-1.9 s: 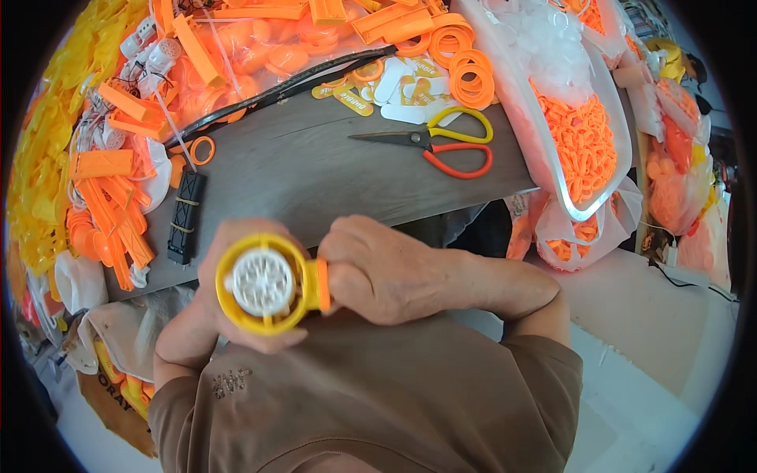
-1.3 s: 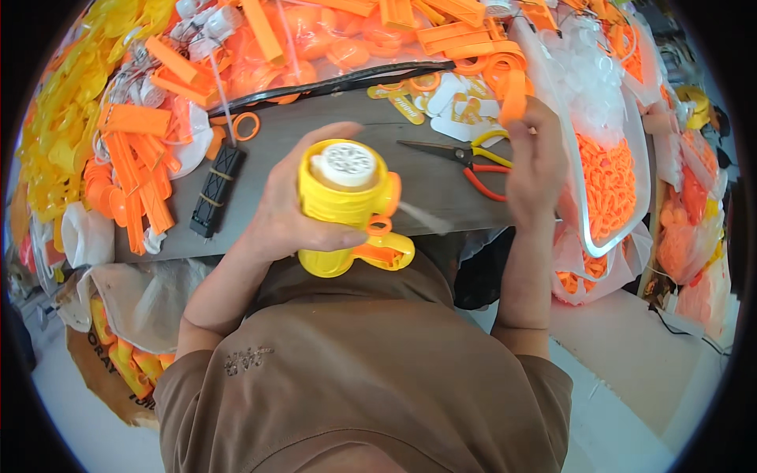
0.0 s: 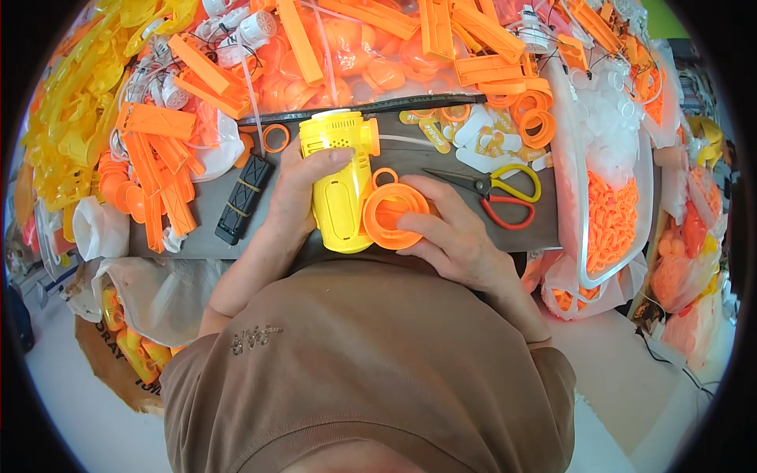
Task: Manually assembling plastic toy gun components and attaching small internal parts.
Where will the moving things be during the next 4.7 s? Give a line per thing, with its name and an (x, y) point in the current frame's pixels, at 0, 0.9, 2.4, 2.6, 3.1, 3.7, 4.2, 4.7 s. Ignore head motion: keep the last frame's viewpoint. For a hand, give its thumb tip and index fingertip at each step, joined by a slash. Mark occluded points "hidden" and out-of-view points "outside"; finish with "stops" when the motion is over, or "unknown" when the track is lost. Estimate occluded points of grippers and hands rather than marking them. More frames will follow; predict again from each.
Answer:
yellow toy gun body: (339, 183) (369, 218) (359, 227) (359, 226) (274, 207) (281, 199) (259, 176) (263, 178)
orange nozzle ring: (396, 216) (379, 181) (365, 181) (362, 183) (229, 154) (243, 142) (195, 128) (208, 121)
small orange oval cap: hidden hidden hidden hidden hidden hidden (386, 162) (385, 180)
left hand: (339, 152)/(351, 126) (401, 236)/(402, 166) (382, 234)/(368, 157) (376, 231)/(363, 161) (250, 198)/(259, 141) (264, 180)/(274, 142) (213, 159)/(227, 119) (228, 163)/(244, 111)
right hand: (402, 254)/(402, 220) (395, 202)/(361, 138) (383, 219)/(389, 174) (378, 216)/(378, 177) (364, 156)/(364, 136) (342, 121)/(344, 83) (387, 182)/(382, 129) (374, 214)/(370, 150)

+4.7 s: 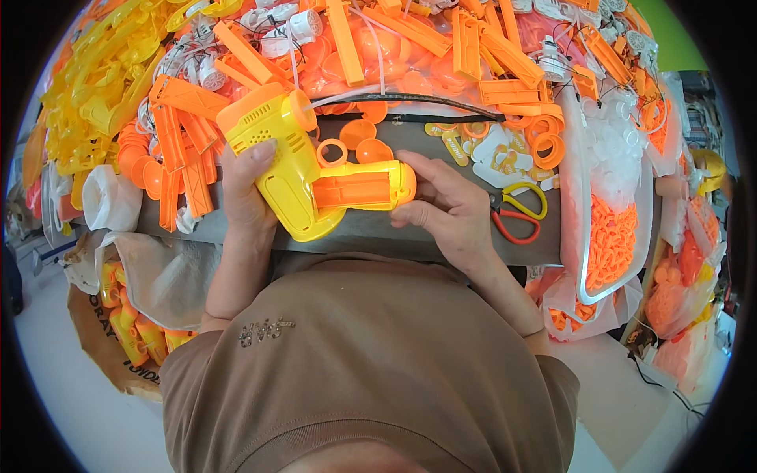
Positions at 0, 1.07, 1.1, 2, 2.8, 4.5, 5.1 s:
yellow toy gun body: (293, 168) (303, 218) (302, 219) (309, 223) (302, 221) (402, 207) (397, 170)
orange nozzle ring: (251, 104) (268, 144) (266, 146) (279, 155) (260, 161) (486, 204) (489, 167)
small orange oval cap: (408, 183) (411, 271) (411, 272) (415, 271) (418, 267) (342, 284) (329, 249)
left hand: (264, 147)/(281, 102) (273, 213)/(308, 135) (272, 213)/(308, 135) (281, 223)/(317, 147) (276, 226)/(309, 144) (372, 215)/(374, 174) (140, 152)/(141, 142)
right hand: (395, 214)/(397, 154) (408, 290)/(396, 243) (408, 292)/(396, 244) (414, 288)/(400, 244) (427, 284)/(406, 241) (465, 223)/(469, 164) (470, 175)/(468, 132)

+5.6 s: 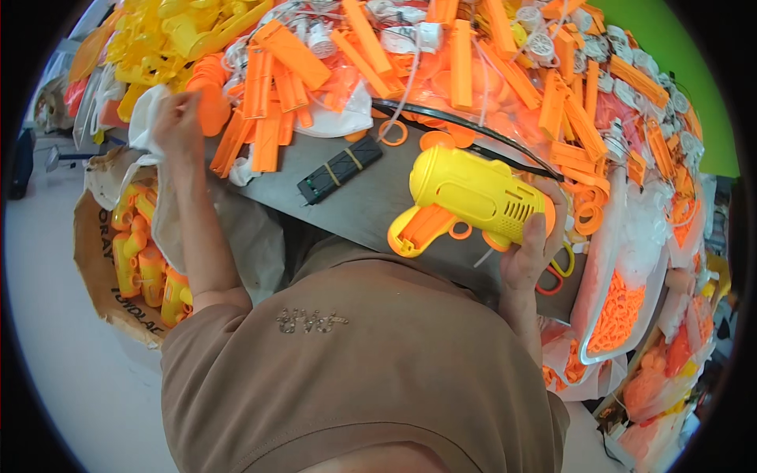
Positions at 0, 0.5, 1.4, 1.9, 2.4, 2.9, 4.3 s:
yellow toy gun body: (473, 197) (479, 200) (444, 298) (442, 278) (434, 256) (446, 226) (447, 221)
orange nozzle ring: (548, 216) (551, 246) hidden hidden (492, 283) (513, 246) (514, 232)
small orange oval cap: (395, 248) hidden hidden hidden hidden (373, 255) (380, 254)
orange dome cap: (212, 112) (412, 143) (378, 282) (380, 255) (385, 228) (398, 201) (391, 198)
left hand: (198, 94)/(192, 97) (406, 151)/(415, 115) (452, 218)/(478, 237) (440, 169)/(476, 220) (409, 143)/(446, 187) (284, 141)/(291, 129) (309, 144)/(306, 134)
right hand: (540, 215)/(539, 181) (531, 252)/(554, 206) (481, 341)/(494, 310) (503, 321)/(501, 289) (457, 300)/(485, 240) (481, 255)/(494, 212) (487, 242)/(493, 202)

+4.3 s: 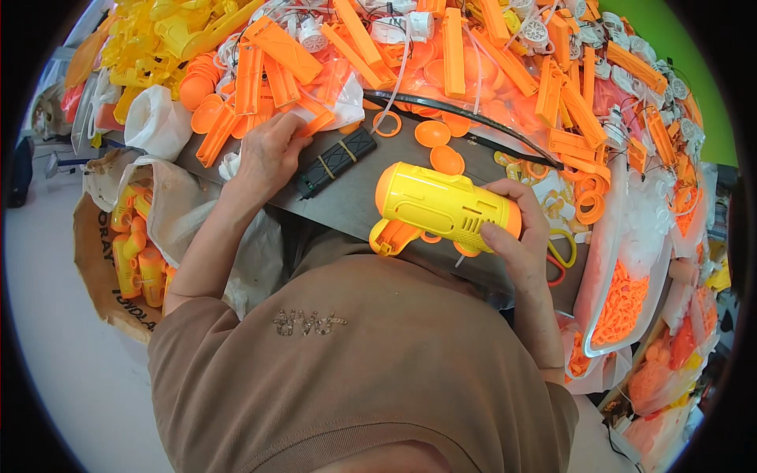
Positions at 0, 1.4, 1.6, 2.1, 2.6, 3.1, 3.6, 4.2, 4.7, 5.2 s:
yellow toy gun body: (444, 210) (448, 215) (457, 208) (456, 215) (454, 214) (466, 216) (463, 223) (461, 226) (466, 216) (450, 192)
orange nozzle ring: (513, 221) (505, 200) (520, 199) (517, 200) (515, 203) (520, 204) (513, 213) hidden hidden (504, 208)
orange dome cap: (386, 189) (383, 218) (397, 206) (390, 222) (392, 212) hidden hidden (422, 222) (425, 201) (402, 172)
orange plastic rail piece: (310, 121) (463, 161) (462, 127) (434, 182) (433, 176) (460, 178) (459, 195) (470, 199) (478, 189) (455, 162)
flat orange plastic strip: (317, 115) (463, 176) (474, 169) (487, 159) stops
left hand: (302, 138)/(299, 128) (444, 176)/(449, 164) (446, 154)/(445, 141) (428, 185)/(444, 177) (448, 193)/(445, 167) (452, 207)/(456, 165) (442, 255)/(460, 183) (450, 251)/(461, 191) (447, 240)/(456, 182) (430, 209)/(422, 153)
right hand: (485, 231)/(491, 190) (480, 215)/(486, 174) (497, 203)/(496, 177) (495, 205)/(496, 175) (496, 202)/(500, 178) (505, 197)/(504, 181) (502, 203)/(500, 193) (475, 256)/(491, 194) (474, 251)/(497, 190) (490, 232)/(517, 191)

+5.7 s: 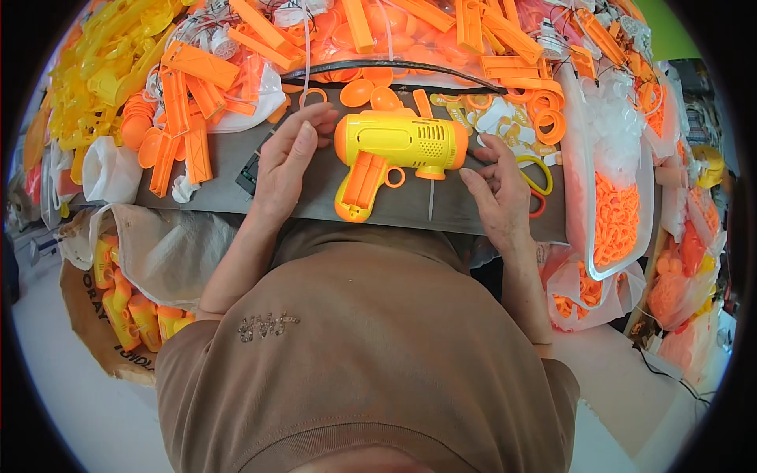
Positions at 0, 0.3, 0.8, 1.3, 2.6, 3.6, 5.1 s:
yellow toy gun body: (396, 144) (396, 145) (405, 140) (409, 141) (404, 150) (404, 150) (411, 149)
orange plastic rail piece: (390, 112) (390, 114) (399, 109) (405, 109) (401, 118) (401, 118) hidden
left hand: (308, 125)/(328, 107) (360, 166)/(347, 113) (371, 164)/(363, 114) (371, 163)/(363, 114) (312, 130)/(311, 106) (356, 167)/(356, 127) (361, 174)/(362, 124)
right hand: (465, 174)/(484, 137) (469, 156)/(483, 121) (530, 100)/(529, 89) (498, 132)/(500, 127) (505, 123)/(507, 118) (493, 129)/(487, 118) (656, 114)/(660, 105)

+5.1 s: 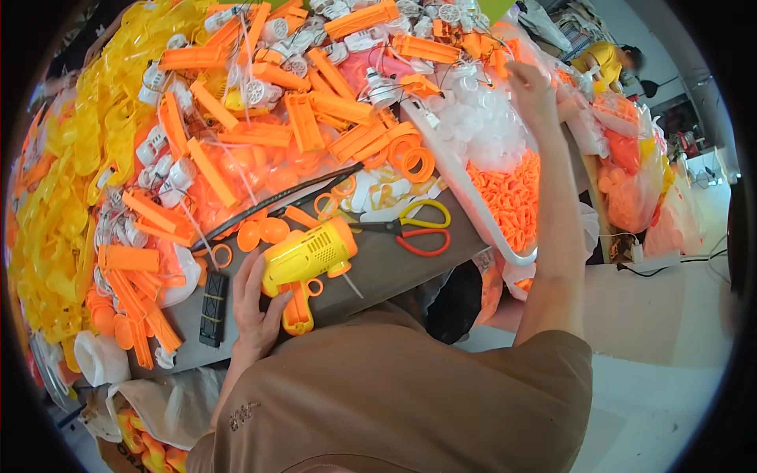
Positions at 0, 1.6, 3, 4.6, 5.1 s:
yellow toy gun body: (307, 259) (294, 271) (304, 262) (310, 250) (294, 267)
orange nozzle ring: (345, 236) (334, 251) (346, 241) (355, 224) (339, 248)
orange dome cap: hidden hidden (261, 280) (271, 269) (260, 284)
orange plastic rail piece: hidden hidden hidden (294, 230) (277, 246)
thin orange plastic frame: hidden hidden (513, 54) (246, 127) (248, 217)
bunch of orange plastic frames: hidden hidden (509, 51) (251, 165) (238, 172)
left hand: (284, 294)/(263, 259) (276, 305)/(247, 269) (285, 295)/(257, 260) (298, 281)/(264, 245) (238, 248)/(236, 223)
right hand: (509, 76)/(510, 63) (513, 65)/(516, 55) (512, 58)/(518, 53) (249, 132)/(258, 123) (259, 227)/(252, 222)

